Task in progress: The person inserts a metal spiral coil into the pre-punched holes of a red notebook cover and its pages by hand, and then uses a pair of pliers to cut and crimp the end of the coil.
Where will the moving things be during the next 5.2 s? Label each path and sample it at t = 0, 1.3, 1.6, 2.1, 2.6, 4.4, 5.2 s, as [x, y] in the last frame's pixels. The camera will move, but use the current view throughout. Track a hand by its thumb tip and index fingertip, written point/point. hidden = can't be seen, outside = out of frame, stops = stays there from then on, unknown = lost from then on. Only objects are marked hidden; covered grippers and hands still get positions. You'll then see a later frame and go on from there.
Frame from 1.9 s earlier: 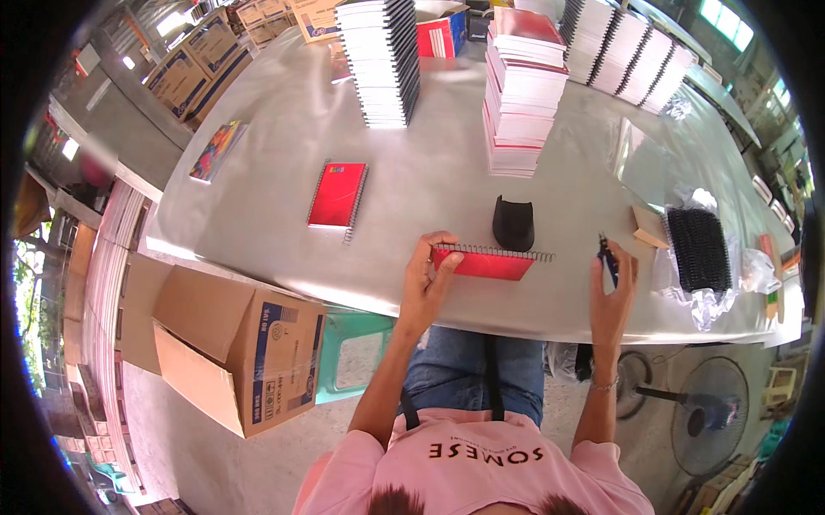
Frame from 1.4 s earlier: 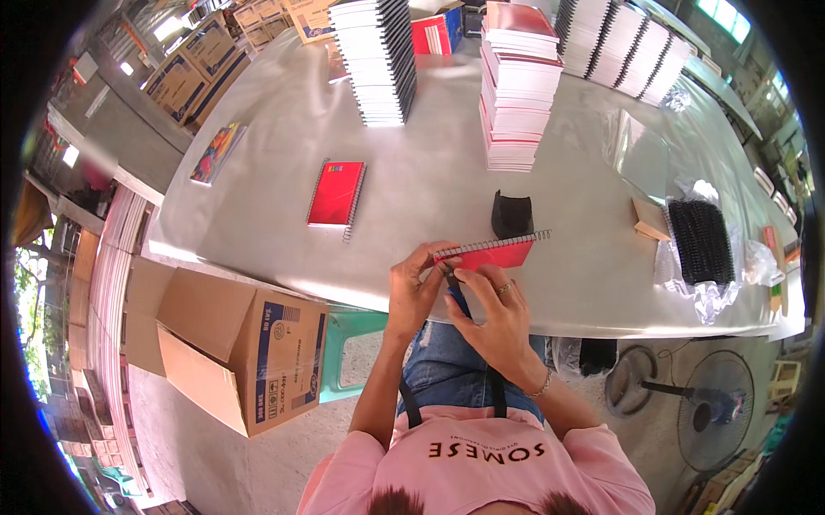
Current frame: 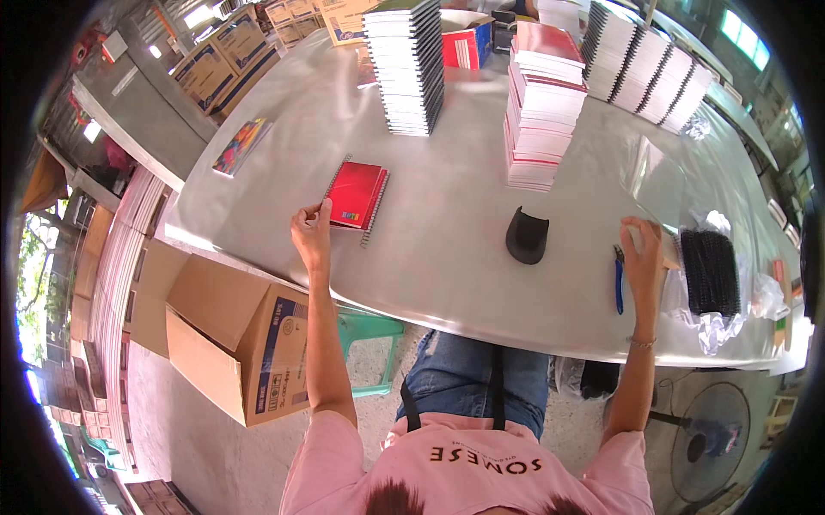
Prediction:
red spiral notebook: [548, 42] [549, 62] [517, 220] [459, 258] [450, 258] [457, 258] [458, 258]
black metal spiral coil: hidden hidden hidden hidden [668, 237] [551, 265] [553, 265]
left hand: [329, 199]/[322, 207] [484, 113]/[491, 66] [491, 207]/[507, 199] [459, 262]/[463, 249] [503, 274]/[474, 253] [488, 266]/[479, 248] [489, 264]/[482, 248]
right hand: [625, 229]/[629, 221] [590, 82]/[584, 70] [624, 200]/[618, 183] [704, 280]/[710, 281] [663, 241]/[693, 212] [509, 259]/[511, 250] [501, 262]/[500, 251]

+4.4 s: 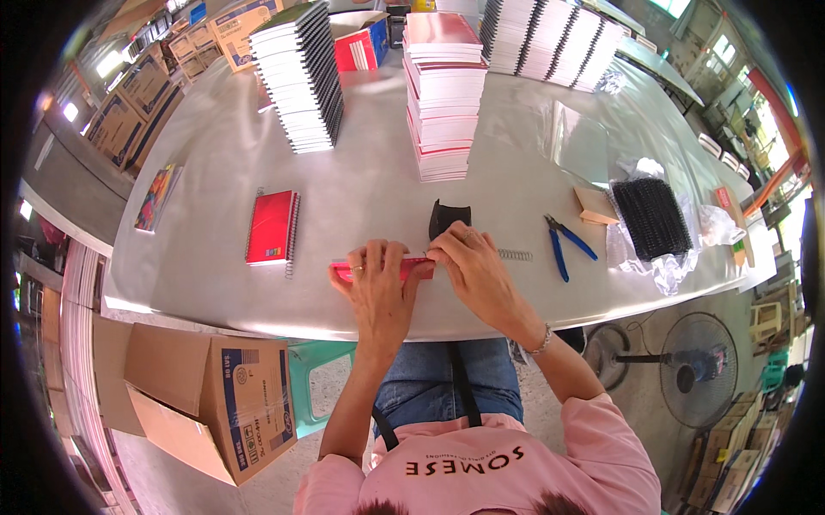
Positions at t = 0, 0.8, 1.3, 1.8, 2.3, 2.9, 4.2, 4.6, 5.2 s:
red spiral notebook: [383, 269] [383, 269] [384, 268] [388, 270] [384, 269] [385, 267] [395, 264] [402, 270] [401, 271]
curved black rubber pad: [449, 218] [449, 218] [449, 218] [449, 218] [449, 218] [449, 218] [449, 253] [463, 262] [444, 257]
black metal spiral coil: [481, 254] [483, 253] [470, 259] [466, 268] [460, 270] [464, 266] [456, 297] [492, 292] [481, 304]
left hand: [416, 269]/[403, 253] [417, 266]/[406, 252] [417, 264]/[406, 249] [415, 271]/[379, 236] [417, 272]/[364, 242] [416, 270]/[365, 240] [424, 283]/[370, 231] stops
right hand: [435, 258]/[436, 247] [428, 262]/[424, 252] [431, 261]/[422, 235] [429, 270]/[428, 255] [427, 268]/[426, 253] [428, 265]/[425, 249] [453, 279]/[454, 255] [470, 274]/[459, 266] [447, 272]/[452, 254]

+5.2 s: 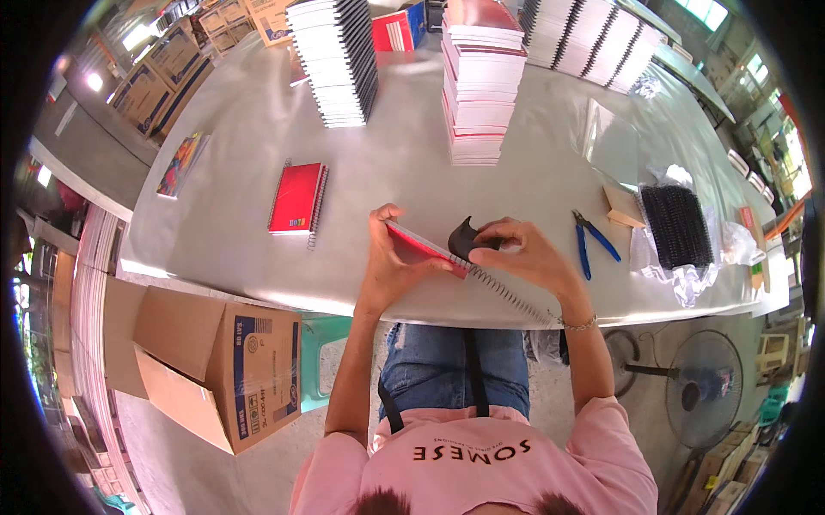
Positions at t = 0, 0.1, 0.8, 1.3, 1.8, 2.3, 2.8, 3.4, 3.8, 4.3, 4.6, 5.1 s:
curved black rubber pad: [470, 239] [481, 238] [481, 245] [477, 250] [480, 237] [488, 254] [478, 255] [465, 246] [469, 257] [458, 243] [454, 220] [438, 232]
black metal spiral coil: [503, 291] [502, 270] [505, 282] [506, 290] [490, 281] [499, 283] [496, 292] [480, 283] [480, 281] [457, 266] [449, 257] [444, 253]
left hand: [447, 265]/[399, 210] [452, 265]/[404, 211] [455, 267]/[411, 223] [453, 267]/[410, 227] [458, 272]/[416, 226] [458, 272]/[418, 227] [454, 269]/[414, 228] [451, 273]/[415, 229] [449, 271]/[412, 228] [437, 265]/[400, 212] [434, 265]/[396, 200] [429, 258]/[399, 199]
right hand: [472, 255]/[478, 238] [493, 250]/[482, 244] [493, 265]/[492, 257] [480, 256]/[485, 249] [475, 259]/[494, 247] [508, 248]/[496, 258] [494, 257]/[486, 266] [461, 258]/[472, 264] [464, 242]/[472, 254] [455, 250]/[450, 239] [441, 247]/[439, 231] [438, 222]/[425, 221]

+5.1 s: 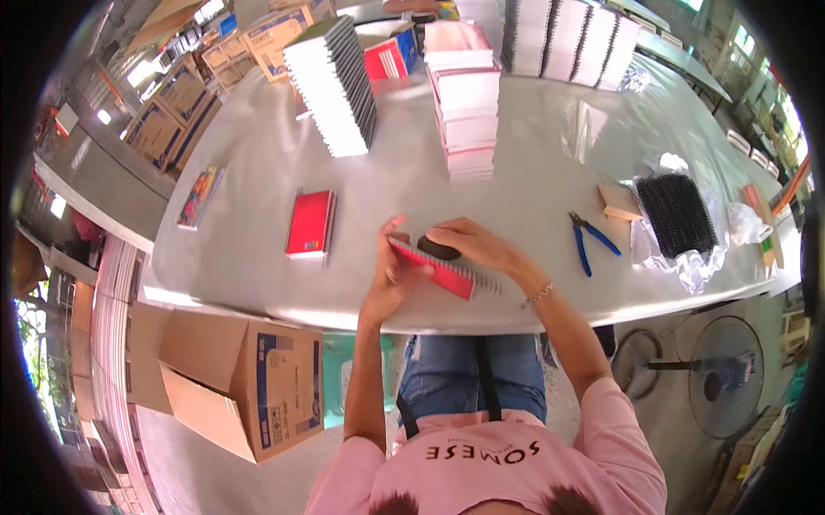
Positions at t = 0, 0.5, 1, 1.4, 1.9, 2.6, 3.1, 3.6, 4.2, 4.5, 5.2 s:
red spiral notebook: [433, 269] [441, 268] [448, 251] [450, 251] [453, 251] [314, 209] [315, 218] stops
red spiral notebook: [458, 37] [458, 37] [458, 37] [458, 37] [458, 37] [458, 37] [458, 37] [458, 37] [452, 35] [470, 32] [435, 231]
blue-handled pliers: [586, 236] [586, 236] [583, 237] [452, 288] [435, 295] [574, 231] [569, 231] [573, 237] stops
curved black rubber pad: [438, 246] [450, 237] [467, 222] stops
black metal spiral coil: [447, 265] [451, 263] [458, 242] [456, 241] [457, 237] [324, 194] [333, 230] stops
left hand: [433, 271]/[401, 218] [437, 268]/[410, 221] [418, 253]/[411, 236] [416, 261]/[416, 248] [409, 273]/[415, 254] [272, 178]/[288, 157] [327, 234]/[325, 200] [318, 259]/[313, 211] [314, 251]/[303, 203] [366, 197]/[369, 142] [411, 230]/[418, 218]
right hand: [439, 237]/[427, 237] [445, 227]/[447, 232] [578, 245]/[592, 225] [448, 298]/[451, 260] [428, 307]/[428, 274] [567, 236]/[565, 220] [565, 238]/[562, 225] [550, 171]/[545, 159] [474, 39]/[489, 60] [492, 39]/[502, 47] [657, 236]/[666, 230]

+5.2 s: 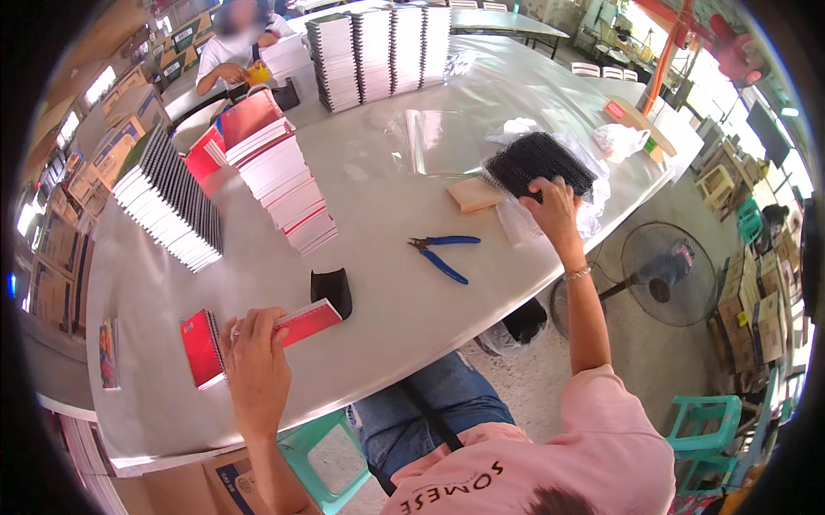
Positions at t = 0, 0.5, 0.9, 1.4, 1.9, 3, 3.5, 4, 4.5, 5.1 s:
red spiral notebook: [294, 326] [314, 334] [312, 340] [312, 339] [312, 338] [312, 339] [313, 338] [309, 340] [314, 341] [317, 346]
curved black rubber pad: [331, 290] [331, 290] [331, 290] [331, 290] [331, 290] [331, 290] [331, 290] [331, 290] [333, 292] [357, 299]
black metal spiral coil: hidden hidden [457, 234] [395, 297] [392, 295] [383, 295] [390, 304] [385, 305] [388, 323] [369, 338]
left hand: [277, 330]/[278, 317] [349, 333]/[318, 323] [358, 321]/[320, 321] [355, 323]/[323, 318] [355, 321]/[323, 317] [338, 326]/[323, 315] [340, 325]/[325, 315] [338, 325]/[285, 315] [340, 339]/[285, 327] [346, 347]/[288, 327]
right hand: [526, 200]/[533, 190] [535, 187]/[539, 180] [448, 228]/[438, 218] [368, 315]/[365, 301] [364, 315]/[361, 303] [350, 316]/[349, 305] [349, 315]/[339, 291] [347, 318]/[343, 305] [347, 315]/[335, 288] [371, 321]/[363, 298]

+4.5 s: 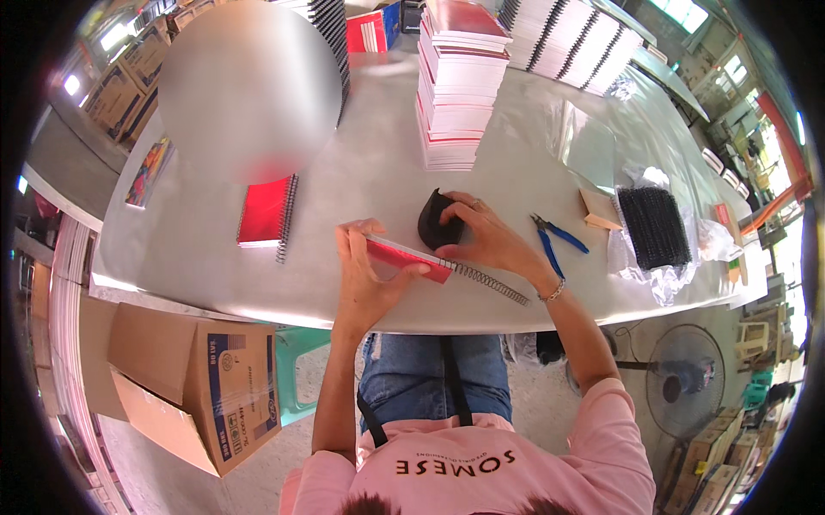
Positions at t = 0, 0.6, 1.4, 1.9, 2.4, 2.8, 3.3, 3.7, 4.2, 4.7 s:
red spiral notebook: [407, 259] [404, 265] [420, 265] [408, 270] [395, 273] [394, 273] [397, 273] [398, 273] [399, 277] [408, 265]
curved black rubber pad: [440, 221] [464, 242] [450, 210] [351, 187] [400, 197] [437, 256] [442, 255] [442, 241] [432, 239] [444, 207]
black metal spiral coil: [483, 279] [454, 283] [493, 277] [480, 288] [467, 290] [465, 297] [451, 286] [440, 282] [424, 281] [423, 256]
left hand: [426, 269]/[379, 229] [426, 280]/[378, 231] [439, 275]/[376, 208] [431, 287]/[364, 214] [420, 288]/[351, 222] [418, 290]/[351, 221] [417, 289]/[353, 219] [416, 288]/[357, 214] [410, 285]/[360, 214] [410, 266]/[363, 212]
right hand: [441, 250]/[444, 219] [467, 269]/[466, 243] [462, 229]/[462, 205] [388, 228]/[381, 170] [423, 220]/[412, 178] [460, 277]/[439, 252] [482, 269]/[450, 250] [480, 249]/[448, 235] [468, 258]/[445, 233] [466, 240]/[447, 208]

